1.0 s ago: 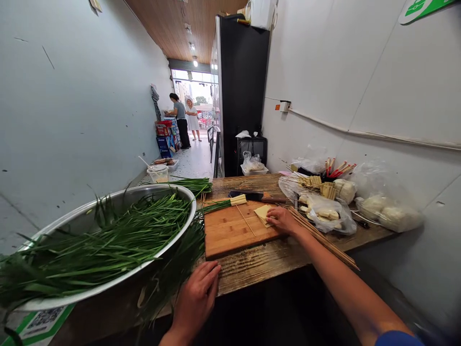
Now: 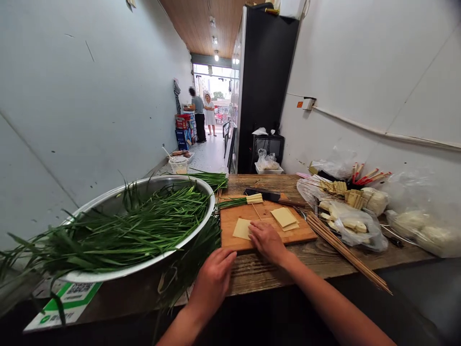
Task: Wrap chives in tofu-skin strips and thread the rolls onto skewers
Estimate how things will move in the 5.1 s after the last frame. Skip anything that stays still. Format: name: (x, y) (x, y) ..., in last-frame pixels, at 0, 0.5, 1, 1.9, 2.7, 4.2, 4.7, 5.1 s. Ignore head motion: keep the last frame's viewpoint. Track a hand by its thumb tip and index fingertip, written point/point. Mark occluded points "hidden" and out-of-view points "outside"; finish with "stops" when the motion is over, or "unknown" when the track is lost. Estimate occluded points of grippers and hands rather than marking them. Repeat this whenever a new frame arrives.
square tofu-skin sheet: (243, 229) (244, 232) (227, 244) stops
left hand: (232, 264)/(240, 254) (253, 265)/(244, 241) (153, 287)/(164, 271) (95, 322)/(107, 300) (170, 209)/(170, 214) (178, 207)/(180, 215) stops
right hand: (249, 239)/(246, 234) (251, 252)/(244, 237) (196, 206)/(197, 209) (173, 228)/(174, 229) (187, 199)/(178, 191) (193, 192)/(195, 192) stops

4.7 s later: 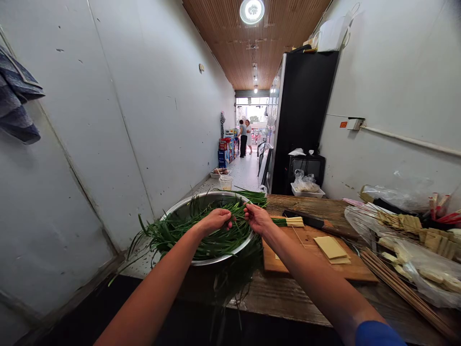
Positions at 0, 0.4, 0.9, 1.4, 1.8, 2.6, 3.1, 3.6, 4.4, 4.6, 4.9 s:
right hand: (245, 205)/(247, 206) (246, 204)/(248, 206) (245, 205)/(248, 207) (244, 206)/(247, 208) (246, 205)/(249, 207) (241, 208)/(242, 210) (246, 210)/(244, 200) (248, 218)/(240, 201) (247, 206)/(247, 208) (250, 203)/(250, 202) (243, 214)/(243, 213)

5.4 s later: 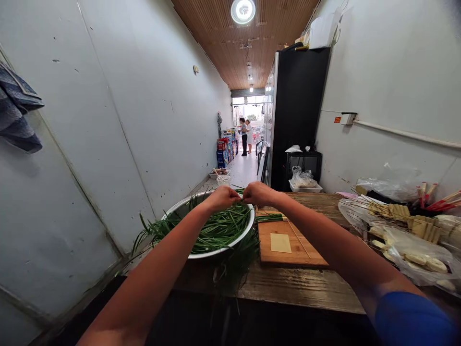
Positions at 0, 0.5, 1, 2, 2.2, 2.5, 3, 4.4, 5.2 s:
small bunch of chives: (240, 196) (242, 197) (223, 194) (270, 195) (276, 195) (280, 198) (285, 212) (287, 240) (285, 243)
left hand: (240, 201)/(239, 207) (240, 202)/(237, 208) (204, 210)/(203, 216) (277, 194)/(278, 192) (283, 197)/(284, 193) (285, 203)/(286, 199) (290, 217)/(291, 217) (285, 241)/(286, 242) (283, 246)/(284, 247)
right hand: (246, 203)/(244, 205) (249, 199)/(250, 199) (254, 188)/(252, 187) (272, 191)/(273, 195) (279, 191)/(279, 195) (284, 194)/(284, 197) (292, 215)/(287, 216) (298, 242)/(292, 240) (291, 250)/(292, 248)

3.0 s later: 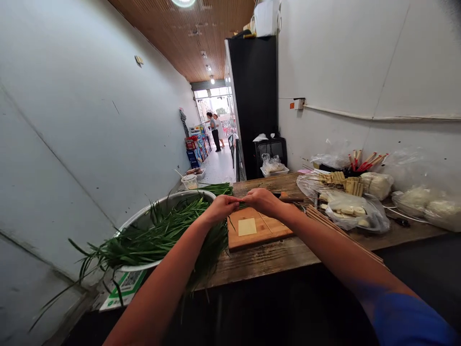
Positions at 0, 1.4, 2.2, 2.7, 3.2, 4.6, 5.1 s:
small bunch of chives: (239, 202) (251, 227) (249, 229) (248, 230) (216, 235) (217, 230) (217, 231)
left hand: (242, 206)/(245, 205) (248, 228)/(250, 228) (246, 233)/(248, 234) (247, 233)/(245, 235) (245, 230)/(247, 231) stops
right hand: (246, 203)/(243, 205) (260, 225)/(256, 225) (254, 235)/(256, 233) (255, 230)/(258, 233) (254, 228)/(257, 232) (256, 225)/(255, 227) (253, 228)/(254, 229)

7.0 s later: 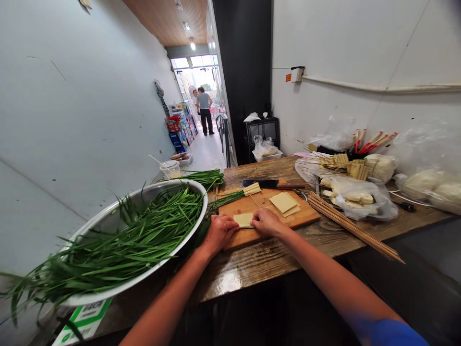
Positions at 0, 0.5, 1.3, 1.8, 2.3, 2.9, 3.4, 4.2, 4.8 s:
right hand: (253, 223)/(254, 226) (248, 229)/(250, 231) (248, 225)/(248, 228) (251, 222)/(249, 227) (247, 228)/(244, 231) (249, 230)/(252, 232) (250, 227)/(248, 226) stops

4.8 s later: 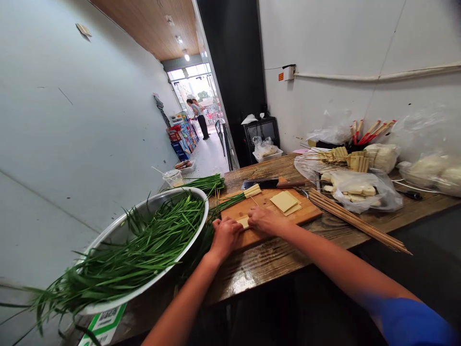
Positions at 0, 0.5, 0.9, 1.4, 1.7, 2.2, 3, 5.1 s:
skewer of tofu-skin chive rolls: (251, 191) (251, 191) (251, 191) (251, 191) (251, 191) (251, 191) (251, 191) (259, 230)
small bunch of chives: (208, 235) (208, 234) (208, 233) (209, 232) (208, 231) (210, 225) (227, 227) (216, 230)
right hand: (250, 226)/(253, 226) (249, 228)/(250, 228) (247, 227)/(246, 225) (247, 223)/(245, 221) (249, 222)/(248, 221) (262, 205)/(264, 206) (243, 222)/(245, 223) (273, 254)/(278, 255)

